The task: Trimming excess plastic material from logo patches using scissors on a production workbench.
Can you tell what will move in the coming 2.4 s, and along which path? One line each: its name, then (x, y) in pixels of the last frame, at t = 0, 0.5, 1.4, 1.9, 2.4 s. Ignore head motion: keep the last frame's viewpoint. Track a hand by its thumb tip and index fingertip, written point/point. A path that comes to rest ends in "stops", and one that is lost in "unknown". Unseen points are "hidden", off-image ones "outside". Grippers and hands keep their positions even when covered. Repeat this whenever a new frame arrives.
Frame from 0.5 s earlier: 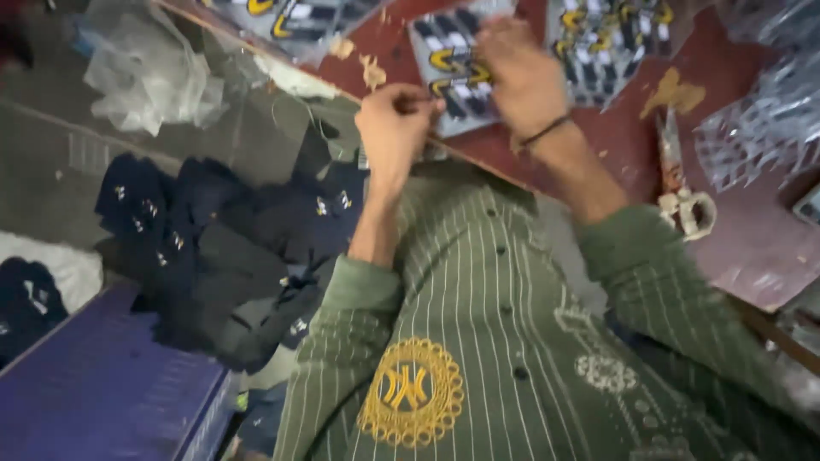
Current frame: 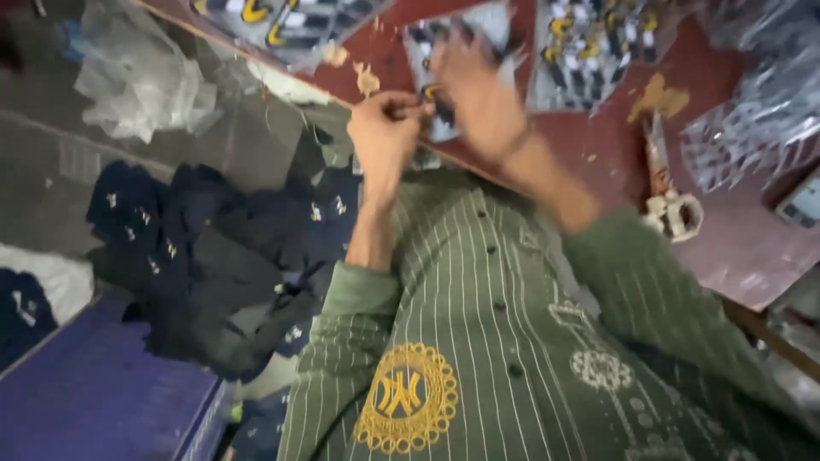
plastic logo patch sheet, black and yellow: (455, 67) (651, 35) (613, 51) stops
plastic logo patch sheet, black and yellow: hidden (461, 83) (478, 78) (462, 80) (472, 89)
small black cloth scrap: hidden (680, 152) (428, 88) (536, 124) (576, 122)
left hand: (422, 115)/(414, 107) (549, 86)/(545, 68) (430, 120)/(423, 113) (435, 121)/(434, 108) (447, 127)/(423, 111)
right hand: (451, 115)/(434, 84) (684, 150)/(710, 130) (459, 109)/(446, 75) (571, 158)/(558, 133) (582, 132)/(570, 117)

